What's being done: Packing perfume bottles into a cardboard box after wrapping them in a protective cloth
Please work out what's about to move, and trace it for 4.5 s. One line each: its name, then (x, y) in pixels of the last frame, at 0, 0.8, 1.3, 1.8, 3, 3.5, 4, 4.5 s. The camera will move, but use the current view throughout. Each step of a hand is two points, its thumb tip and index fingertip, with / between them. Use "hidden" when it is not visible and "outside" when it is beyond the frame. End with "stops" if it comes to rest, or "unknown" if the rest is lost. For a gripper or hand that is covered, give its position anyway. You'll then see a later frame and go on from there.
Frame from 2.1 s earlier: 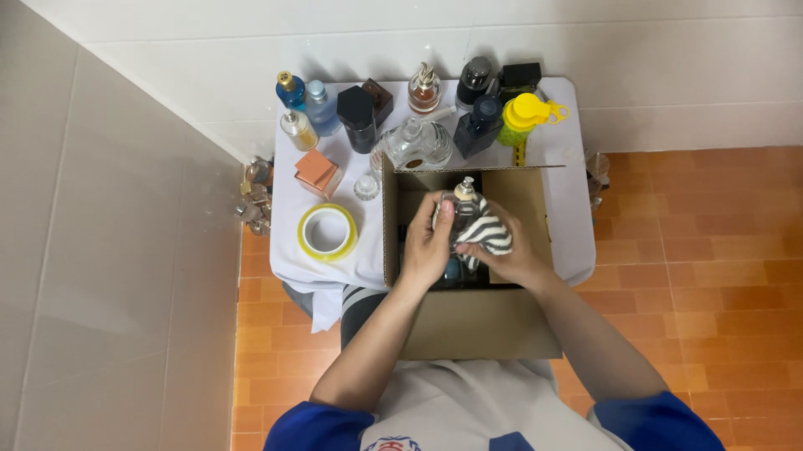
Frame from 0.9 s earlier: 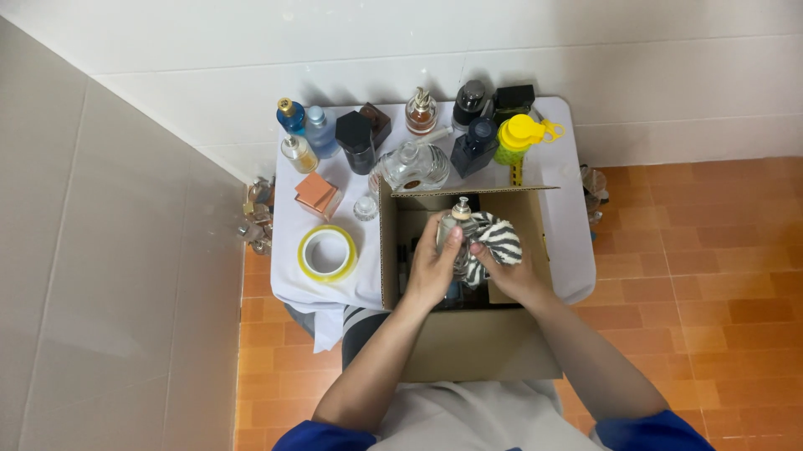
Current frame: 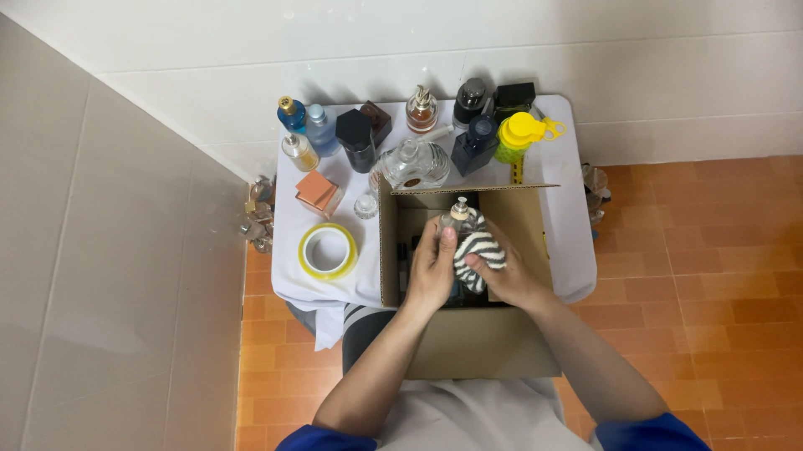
left hand: (448, 227)/(459, 217) (438, 228)/(456, 218) (442, 228)/(459, 215) (438, 227)/(456, 213) (472, 245)/(468, 219) stops
right hand: (464, 253)/(466, 220) (470, 247)/(470, 237) (465, 252)/(471, 234) (449, 268)/(456, 235) (477, 241)/(470, 247) (464, 257)/(464, 229) (469, 254)/(466, 228) (466, 267)/(464, 246)

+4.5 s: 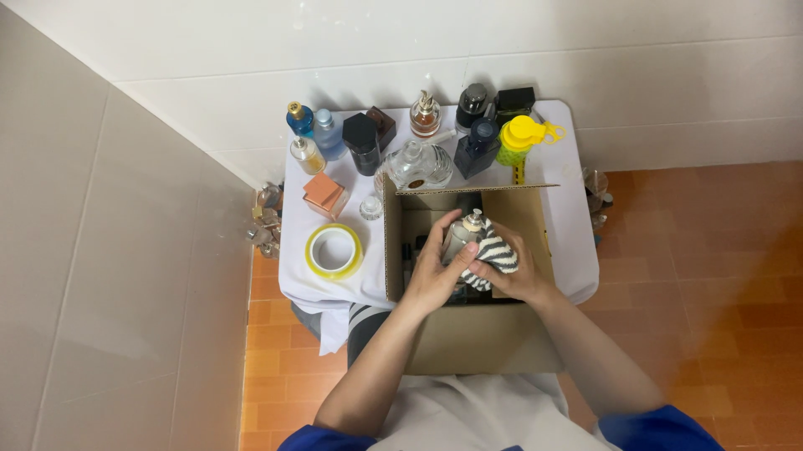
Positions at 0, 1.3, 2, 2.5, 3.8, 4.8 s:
black and white striped cloth: (493, 254) (490, 251) (489, 248) (486, 254) (489, 247) (496, 238)
left hand: (473, 243)/(461, 212) (466, 241)/(456, 212) (454, 233)/(453, 227) (458, 234)/(458, 226) (452, 231)/(454, 222) (452, 226)/(462, 212)
right hand: (469, 262)/(467, 242) (471, 252)/(469, 246) (468, 251)/(466, 238) (460, 275)/(460, 242) (463, 251)/(464, 239) (464, 243)/(477, 238)

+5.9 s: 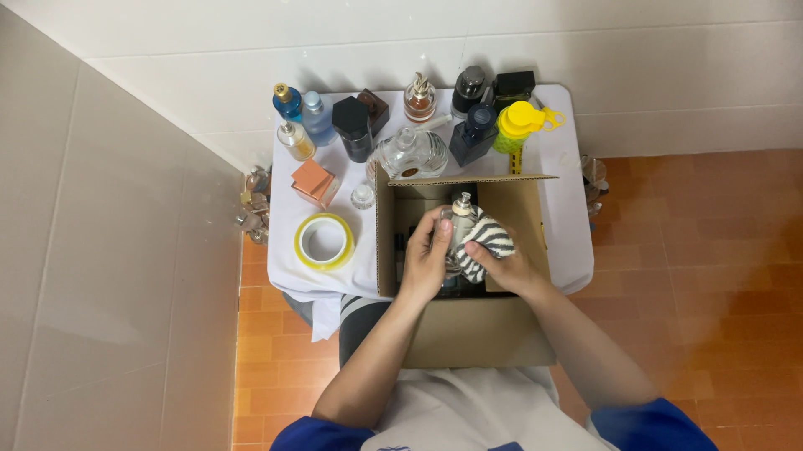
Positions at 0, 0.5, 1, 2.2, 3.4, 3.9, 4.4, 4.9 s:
clear glass perfume bottle: (459, 228) (455, 229) (456, 226) (454, 229) (457, 229) (448, 229) (348, 241) (260, 184)
black and white striped cloth: (486, 242) (481, 241) (486, 235) (491, 236) (492, 241) (492, 235) (493, 227) (496, 226)
left hand: (443, 222)/(452, 211) (434, 216)/(455, 203) (435, 219)/(456, 205) (468, 235)/(462, 206) (466, 234)/(457, 203) (457, 237)/(446, 216) (377, 257)/(341, 204) (298, 188)/(258, 160)
right hand: (464, 236)/(465, 250) (454, 253)/(461, 224) (461, 245)/(464, 223) (468, 240)/(469, 232) (458, 258)/(464, 228) (472, 235)/(477, 226) (489, 232)/(498, 223) (498, 228)/(507, 220)

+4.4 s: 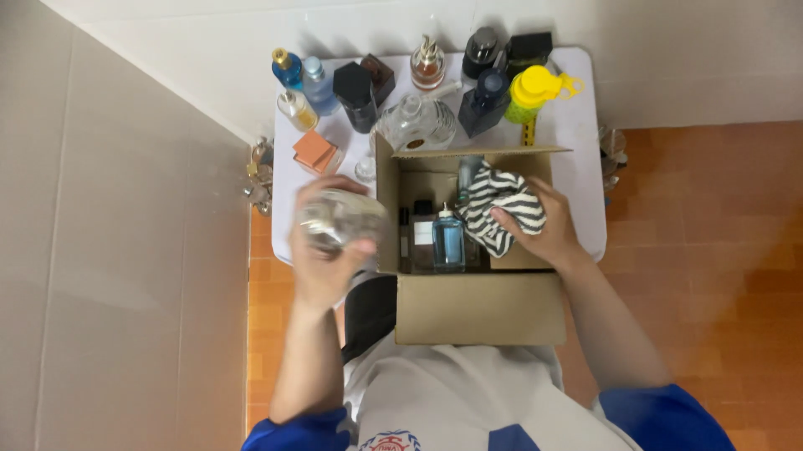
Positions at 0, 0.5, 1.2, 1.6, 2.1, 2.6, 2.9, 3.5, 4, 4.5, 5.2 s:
clear glass perfume bottle: (341, 222) (252, 159) (308, 111) (332, 120) (334, 130) stops
black and white striped cloth: (499, 205) (502, 204) (504, 204) (508, 205) (526, 204) (531, 201) (529, 200) (525, 201) (490, 220) (484, 226) (494, 222)
blue perfume bottle with white label: (448, 241) (448, 241) (448, 241) (448, 241) (448, 241) (448, 236) (448, 233) (447, 226) (441, 198) (449, 197) (459, 198)
left hand: (373, 239)/(336, 182) (293, 165)/(250, 135) (328, 118)/(304, 92) (345, 135)/(326, 111) (340, 129)/(306, 102) (468, 250)/(462, 208) (471, 265)/(461, 197) (459, 258)/(440, 197) (450, 232)/(425, 146) (465, 226)/(445, 165) (471, 224)/(453, 161)
right hand: (495, 211)/(504, 201) (505, 206)/(515, 197) (509, 206)/(517, 188) (514, 204)/(519, 191) (554, 199)/(546, 186) (554, 193)/(551, 189) (551, 193)/(547, 195) (551, 187)/(545, 201) (502, 208)/(484, 199) (482, 209)/(469, 209) (486, 212)/(475, 214)

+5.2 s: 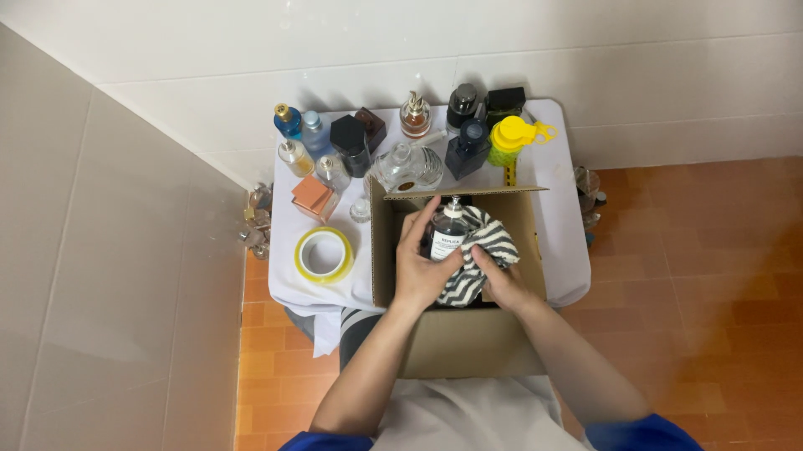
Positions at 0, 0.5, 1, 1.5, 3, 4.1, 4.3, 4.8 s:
blue perfume bottle with white label: (448, 233) (450, 235) (452, 236) (444, 235) (447, 245) (441, 247) (442, 248) (447, 250)
left hand: (459, 255)/(440, 198) (464, 253)/(440, 202) (458, 256)/(437, 202) (451, 255)/(425, 203) (432, 239)/(443, 220) (418, 238)/(441, 223) (421, 237)/(444, 221) (425, 237)/(448, 222)
right hand: (473, 244)/(462, 246) (469, 243)/(461, 244) (452, 241)/(460, 243) (446, 243)/(455, 242) (456, 234)/(457, 260) (451, 259)/(463, 231) stops

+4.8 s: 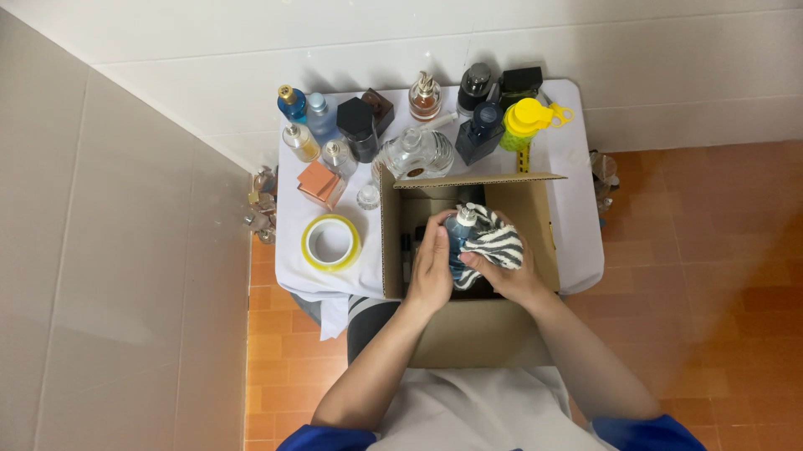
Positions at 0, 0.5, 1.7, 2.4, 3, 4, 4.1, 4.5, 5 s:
left hand: (438, 229)/(461, 213) (433, 226)/(455, 209) (444, 228)/(445, 214) (445, 233)/(456, 221) (446, 235)/(458, 221) (470, 240)/(445, 218) (465, 236)/(442, 220) (464, 240)/(459, 236) (446, 234)/(447, 216)
right hand: (461, 253)/(473, 231) (462, 246)/(471, 249) (467, 242)/(471, 227) (474, 240)/(473, 245) (477, 238)/(473, 240) (465, 251)/(456, 250) (459, 264)/(455, 244) (456, 257)/(459, 256) (452, 267)/(457, 238)

